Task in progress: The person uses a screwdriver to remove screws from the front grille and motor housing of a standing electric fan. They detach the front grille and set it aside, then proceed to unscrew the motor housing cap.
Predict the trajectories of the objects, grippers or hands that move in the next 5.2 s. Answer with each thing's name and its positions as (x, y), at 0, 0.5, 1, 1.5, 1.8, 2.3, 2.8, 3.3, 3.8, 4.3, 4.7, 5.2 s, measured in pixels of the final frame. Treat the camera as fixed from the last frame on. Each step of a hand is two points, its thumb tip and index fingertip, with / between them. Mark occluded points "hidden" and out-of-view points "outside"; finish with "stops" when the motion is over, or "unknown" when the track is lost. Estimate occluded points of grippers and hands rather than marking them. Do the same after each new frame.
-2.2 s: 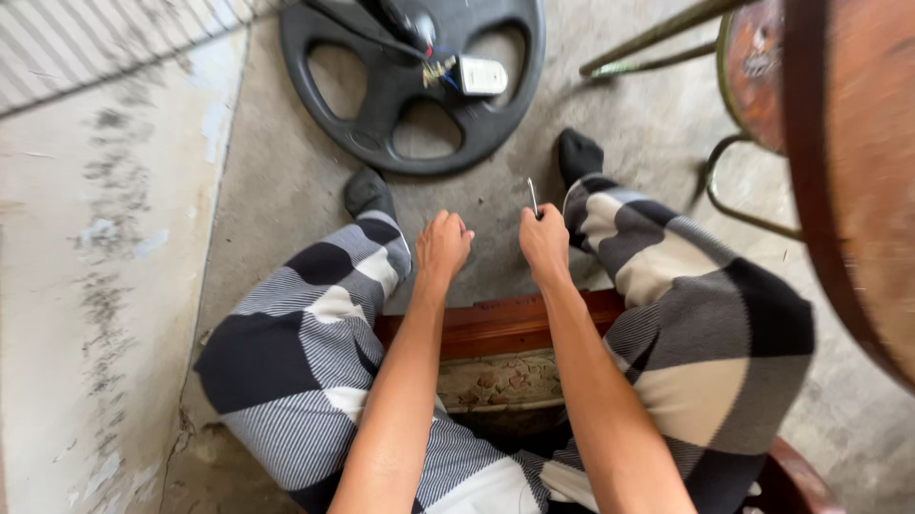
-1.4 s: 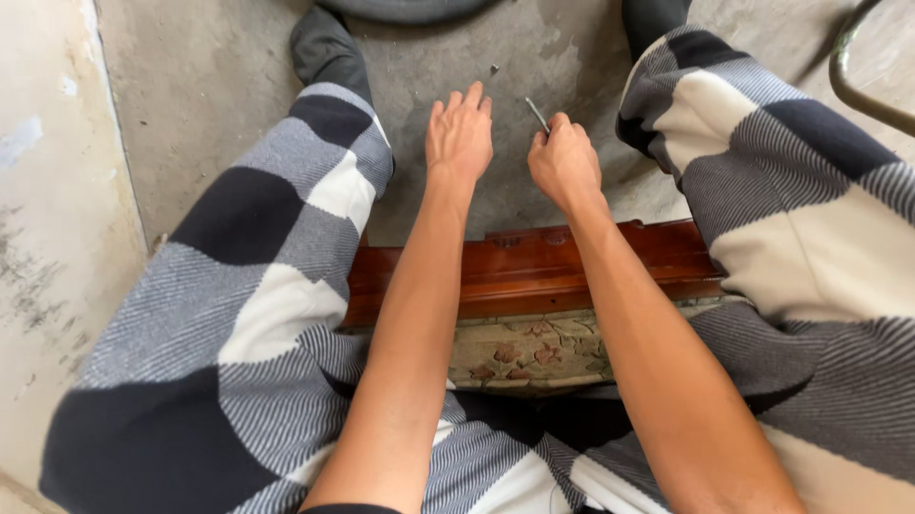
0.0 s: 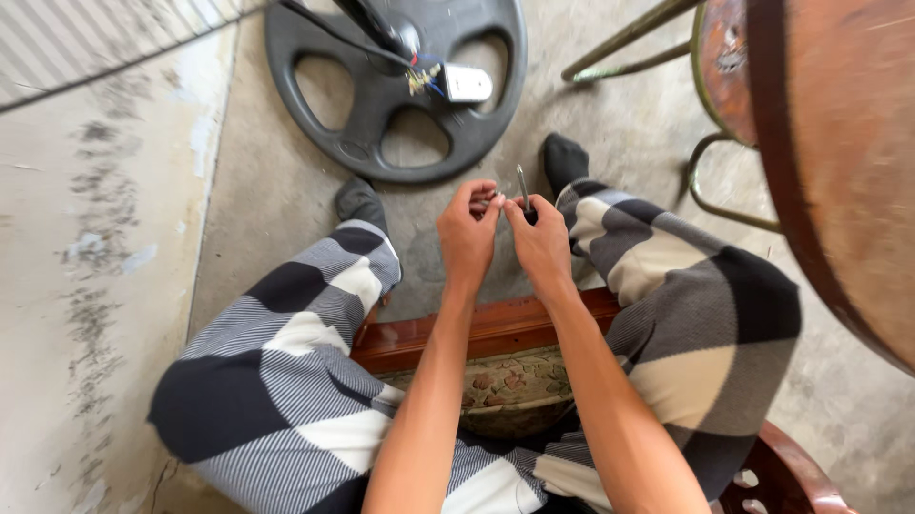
black-handled screwdriver: (526, 200) (648, 383) outside outside outside outside outside outside outside outside outside outside
small metal screw: (500, 198) (587, 423) outside outside outside outside outside outside outside outside outside outside
left hand: (499, 196)/(491, 186) (565, 414)/(536, 401) outside outside outside outside outside outside outside outside outside outside
right hand: (508, 199)/(510, 212) (594, 391)/(575, 360) outside/(696, 505) outside outside outside outside outside outside outside outside outside

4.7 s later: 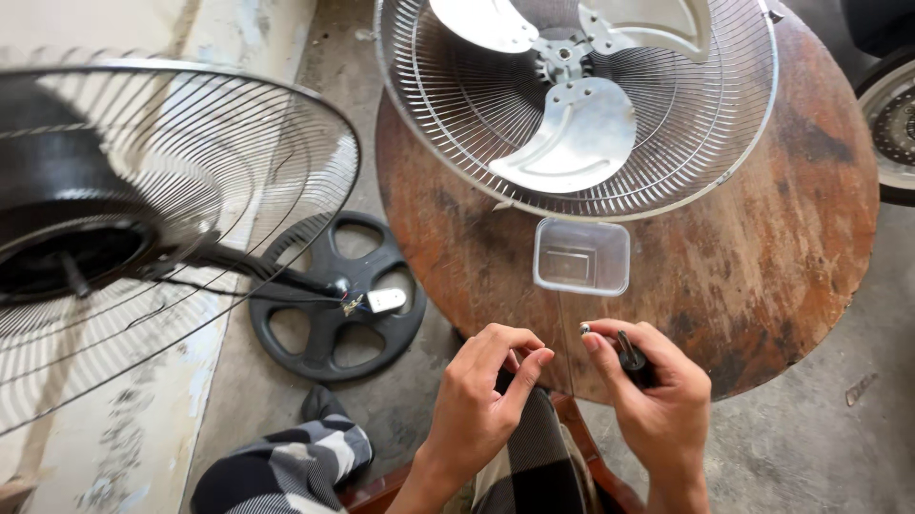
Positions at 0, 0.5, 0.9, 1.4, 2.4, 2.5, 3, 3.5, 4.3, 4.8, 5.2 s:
black-handled screwdriver: (631, 357) (619, 281) (620, 271) (624, 293) (113, 357) (89, 319) (82, 209) (112, 228) (225, 280) (200, 289) (186, 295)
small metal screw: (585, 328) (574, 273) hidden hidden hidden hidden hidden hidden hidden hidden hidden
dark wire rear fan grille: (129, 236) (129, 236) (129, 236) (129, 236) (129, 236) (129, 236) (129, 236) (193, 262) (152, 202) (156, 194) (163, 205)
left hand: (547, 356)/(534, 349) (578, 287)/(568, 261) (575, 289)/(562, 262) (538, 331)/(521, 298) (48, 384)/outside (19, 345)/outside (22, 253)/outside (72, 270)/outside (69, 247)/outside (95, 251)/outside (108, 260)/outside
right hand: (591, 340)/(594, 325) (601, 285)/(598, 262) (605, 281)/(600, 249) (603, 304)/(608, 273) (104, 363)/(86, 328) (88, 327)/(62, 296) (87, 220)/(46, 184) (101, 222)/(67, 187) (200, 293)/(225, 282) (193, 310)/(202, 276) (176, 314)/(188, 281)

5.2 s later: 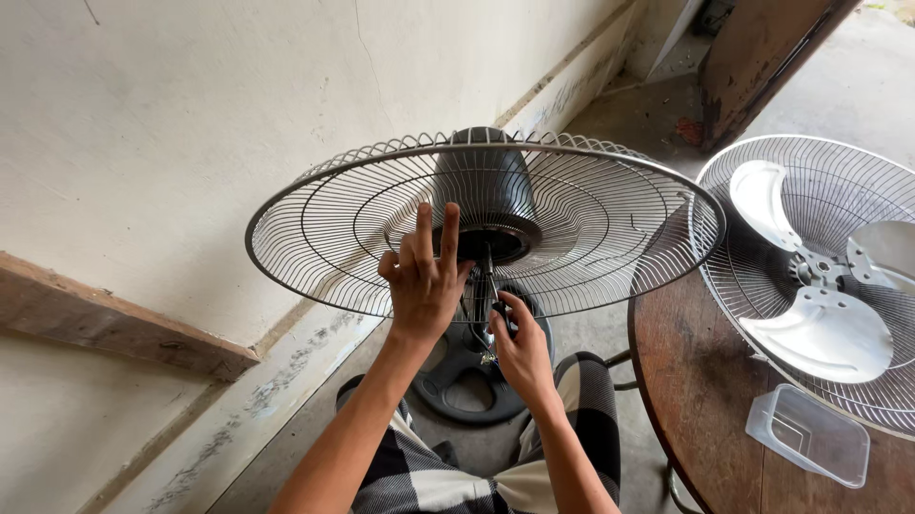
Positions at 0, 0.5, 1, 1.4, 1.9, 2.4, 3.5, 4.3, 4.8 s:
right hand: (492, 313)/(496, 292) (490, 311)/(495, 292) (507, 303)/(487, 290) (503, 301)/(491, 287) (499, 301)/(496, 284) (495, 301)/(497, 283) (495, 301)/(505, 278) (506, 299)/(486, 297) (497, 299)/(486, 293)

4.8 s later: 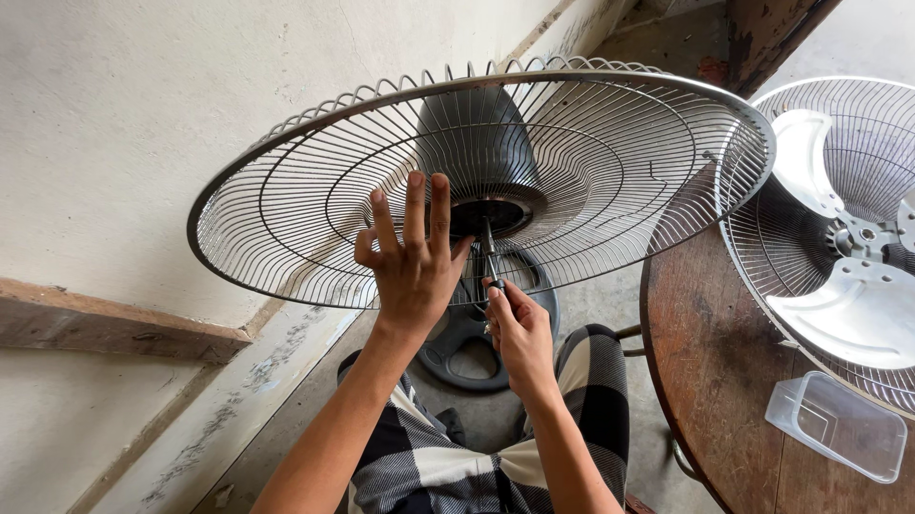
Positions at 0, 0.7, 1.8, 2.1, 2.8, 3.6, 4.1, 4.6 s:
left hand: (471, 236)/(439, 185) (471, 230)/(442, 192) (456, 225)/(485, 198) (449, 227)/(485, 201) (464, 228)/(482, 199) (465, 228)/(485, 203) (466, 226)/(486, 203) (457, 224)/(487, 201)
right hand: (491, 290)/(480, 283) (492, 290)/(489, 280) (489, 292)/(497, 272) (488, 294)/(497, 271) (489, 293)/(499, 272) (504, 283)/(478, 289) stops

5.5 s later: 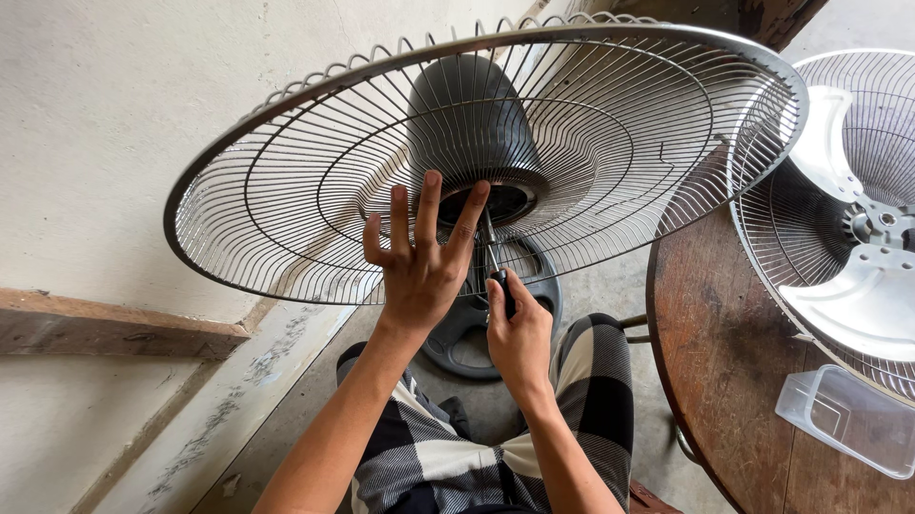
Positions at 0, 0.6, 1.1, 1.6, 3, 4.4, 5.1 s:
right hand: (492, 284)/(502, 266) (492, 285)/(504, 263) (491, 284)/(505, 263) (506, 276)/(478, 282) (490, 279)/(485, 276) (504, 274)/(477, 280) (498, 275)/(477, 279)

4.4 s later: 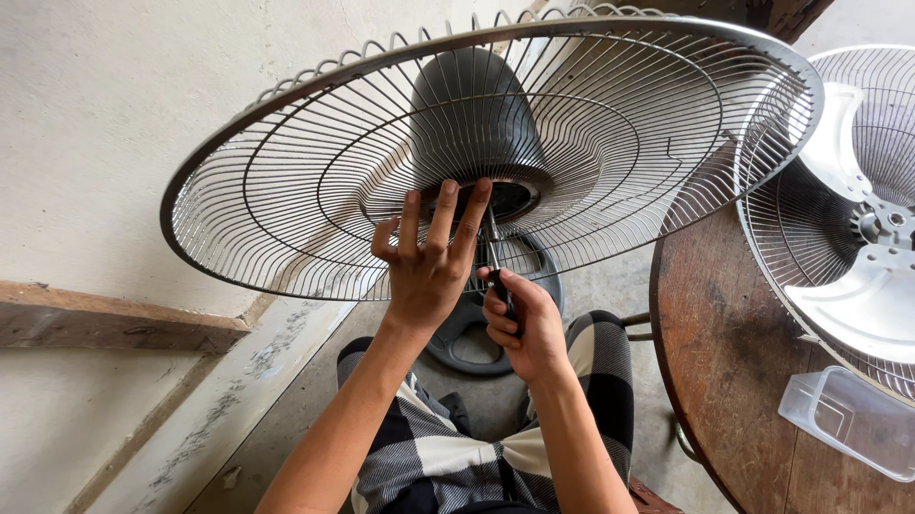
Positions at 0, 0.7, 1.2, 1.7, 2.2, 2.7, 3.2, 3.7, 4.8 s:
dark wire rear fan grille: (490, 160) (488, 158) (489, 156) (494, 157) (493, 159) (490, 158) (486, 169) (481, 184) (492, 205)
left hand: (471, 215)/(487, 190) (473, 215)/(487, 190) (470, 214)/(488, 189) (473, 216)/(490, 191) (465, 215)/(490, 190) (466, 214)/(489, 192) (486, 230)/(486, 195) (497, 250)/(477, 201) (469, 258)/(463, 252)
right hand: (508, 270)/(480, 276) (502, 272)/(480, 276) (500, 273)/(481, 274) (497, 274)/(481, 274) stops

